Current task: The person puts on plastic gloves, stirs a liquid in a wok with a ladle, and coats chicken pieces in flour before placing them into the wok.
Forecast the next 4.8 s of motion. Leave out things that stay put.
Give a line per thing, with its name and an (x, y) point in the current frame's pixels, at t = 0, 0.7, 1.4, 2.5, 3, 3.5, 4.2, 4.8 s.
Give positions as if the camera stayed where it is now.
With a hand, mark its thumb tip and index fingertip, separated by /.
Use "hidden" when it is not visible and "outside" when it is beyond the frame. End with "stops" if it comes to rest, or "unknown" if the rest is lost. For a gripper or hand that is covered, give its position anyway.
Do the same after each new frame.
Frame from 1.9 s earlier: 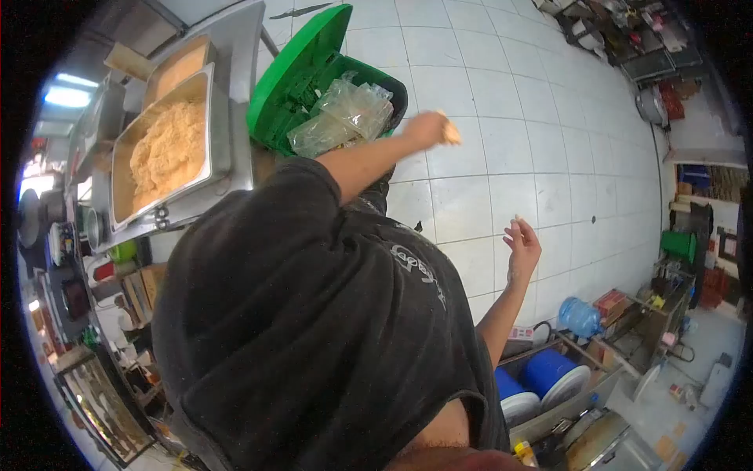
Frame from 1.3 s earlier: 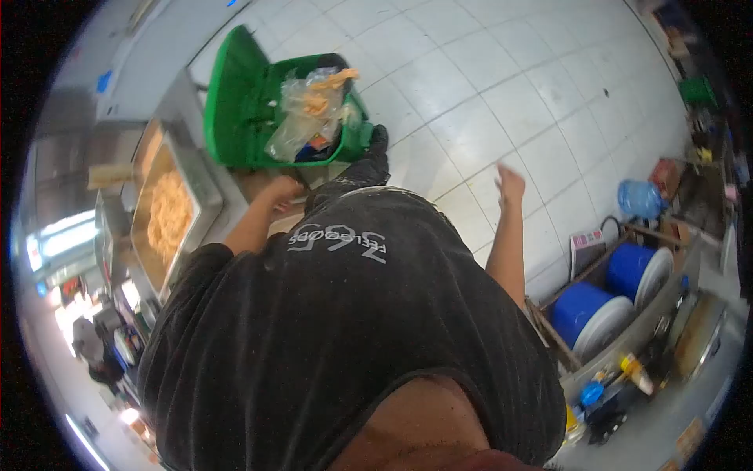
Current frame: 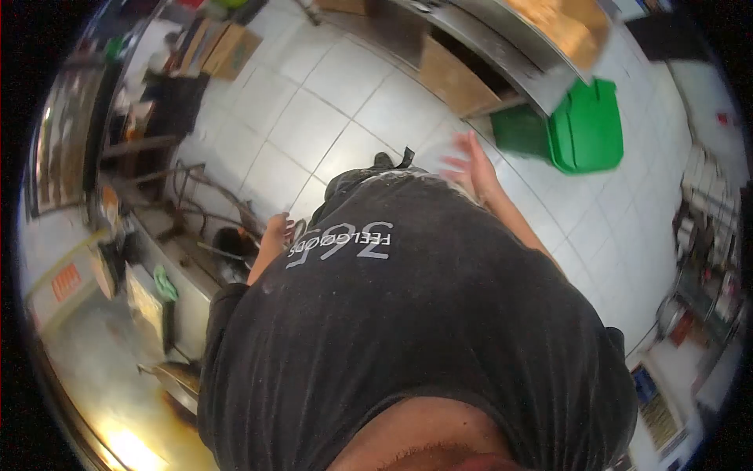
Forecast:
clear plastic glove: hidden hidden hidden (133, 30) (112, 36) (104, 32) (142, 9) (127, 11)
left hand: (289, 211)/(290, 213) (286, 184)/(292, 187) (224, 122)/(231, 125) (131, 27)/(127, 32) (108, 38)/(110, 39) (92, 48)/(94, 44) (117, 40)/(118, 42) unknown
right hand: (480, 129)/(444, 131) (219, 64)/(223, 56) outside outside outside (109, 26)/(110, 33) (138, 4)/(142, 4) (124, 6)/(126, 6)

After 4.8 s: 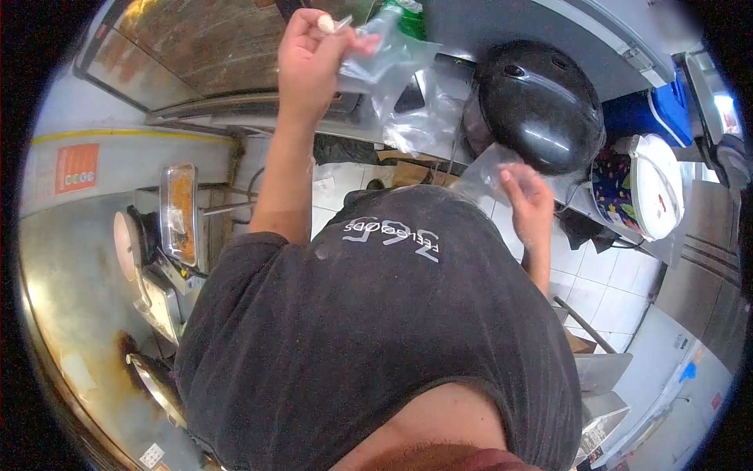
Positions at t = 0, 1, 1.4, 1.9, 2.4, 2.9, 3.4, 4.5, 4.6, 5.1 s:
clear plastic glove: (482, 177) (416, 101) (338, 107) (339, 190) (327, 268) (267, 366) (244, 369) (241, 348) (242, 342) (220, 349)
clear plastic glove: (388, 61) (348, 149) (291, 173) (308, 263) (320, 337) (273, 390) (256, 395) hidden hidden hidden
left hand: (339, 34)/(338, 23) (372, 95)/(377, 94) (308, 125)/(309, 120) (310, 220)/(302, 202) (298, 317)/(297, 305) (253, 372)/(251, 357) (240, 383)/(241, 380) (234, 363)/(235, 358) (237, 361)/(236, 357) (241, 361)/(235, 359)
right hand: (503, 175)/(500, 170) (449, 96)/(452, 88) (345, 107)/(361, 75) (355, 174)/(365, 155) (337, 258)/(342, 247) (248, 371)/(247, 362) (208, 363)/(199, 351) (246, 341)/(239, 341) (248, 333)/(241, 331) (208, 339)/(206, 341)

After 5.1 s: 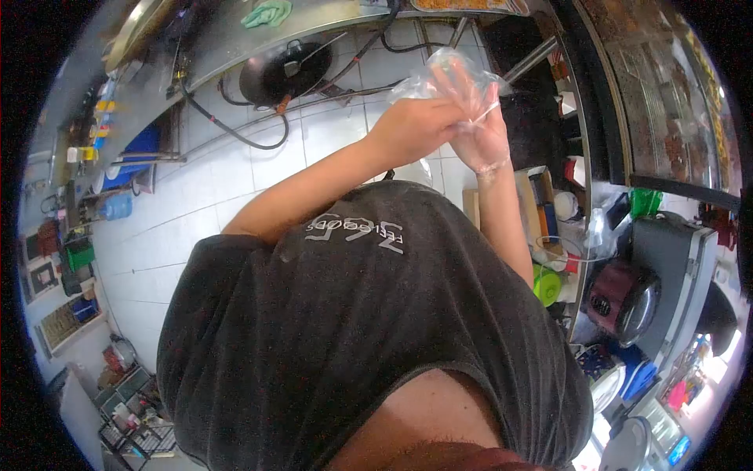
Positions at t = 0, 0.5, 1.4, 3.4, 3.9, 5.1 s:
clear plastic glove: (456, 89) (454, 70) (501, 52) hidden hidden hidden
clear plastic glove: hidden hidden hidden (487, 141) (488, 99) (461, 93)
left hand: (460, 135)/(463, 124) (473, 143)/(476, 129) (446, 97)/(452, 88) (287, 158)/(287, 160) (368, 81)/(367, 81) (448, 97)/(444, 92)
right hand: (496, 82)/(451, 60) (512, 54)/(448, 28) (546, 31)/(523, 1) (485, 159)/(479, 158) (485, 110)/(472, 102) (461, 112)/(465, 108)

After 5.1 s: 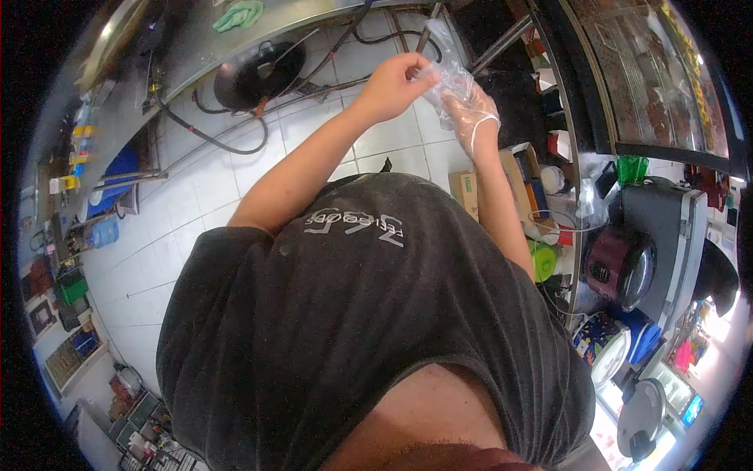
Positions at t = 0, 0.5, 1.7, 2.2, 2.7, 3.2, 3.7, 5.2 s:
clear plastic glove: (447, 73) (443, 87) (441, 92) (452, 96) (460, 99) (437, 110) (468, 118) (441, 53)
left hand: (435, 77)/(430, 73) (403, 69)/(402, 67) (435, 83)/(422, 85) (420, 78)/(417, 57) (429, 91)/(420, 91) (416, 99)/(403, 88) (442, 132)/(440, 117) (415, 37)/(428, 38)
right hand: (448, 92)/(451, 88) (493, 106)/(498, 91) (451, 92)/(447, 86) (478, 74)/(472, 79) (503, 74)/(510, 70) (454, 102)/(477, 107) (469, 90)/(484, 91) (424, 99)/(426, 91)

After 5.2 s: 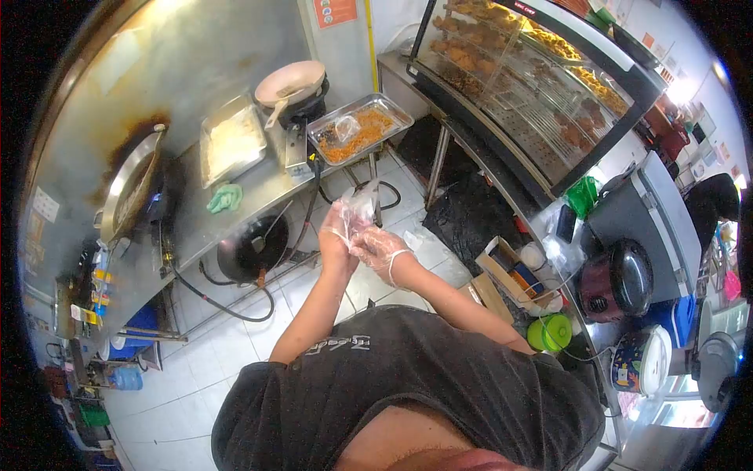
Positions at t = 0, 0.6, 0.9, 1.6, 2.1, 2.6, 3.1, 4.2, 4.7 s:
clear plastic glove: (358, 212) (373, 230) (369, 257) (353, 236) (262, 231) (208, 261) (184, 249) (212, 175) (171, 218)
left hand: (338, 207)/(349, 202) (347, 227)/(365, 226) (363, 241)/(378, 244) (361, 224)/(368, 213) (233, 232)/(252, 208) (179, 258)/(200, 229) (159, 238)/(176, 219) (181, 154)/(173, 141) (133, 227)/(123, 211)
right hand: (353, 251)/(356, 244) (365, 265)/(363, 256) (375, 275)/(371, 264) (358, 260)/(361, 255) (269, 265)/(271, 253) (214, 287)/(225, 280) (200, 287)/(201, 275) (271, 213)/(262, 197) (213, 216)/(217, 210)

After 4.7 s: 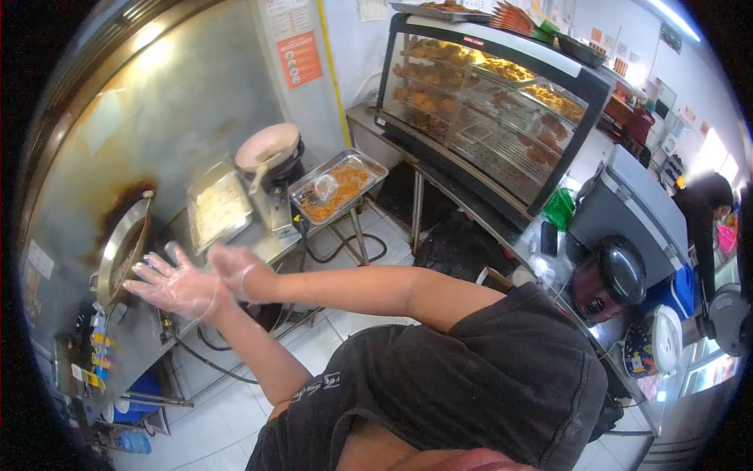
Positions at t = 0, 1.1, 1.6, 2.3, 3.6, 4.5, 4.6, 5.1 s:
clear plastic glove: (177, 285) (134, 437) (144, 366) hidden hidden hidden hidden hidden
metal skimmer ladle: (145, 219) (145, 219) (145, 219) (145, 219) (145, 219) (145, 219) (143, 216) (179, 246)
left hand: (143, 293)/(129, 278) (121, 457)/(94, 424) (118, 378)/(125, 359) (106, 368)/(115, 373) (165, 438)/(168, 439) (156, 413)/(157, 409) stops
right hand: (214, 282)/(218, 276) (174, 428)/(176, 424) (137, 372)/(146, 378) (165, 343)/(171, 347) (111, 317)/(112, 308) (69, 269)/(71, 264) (74, 266)/(76, 263) (109, 265)/(111, 262)

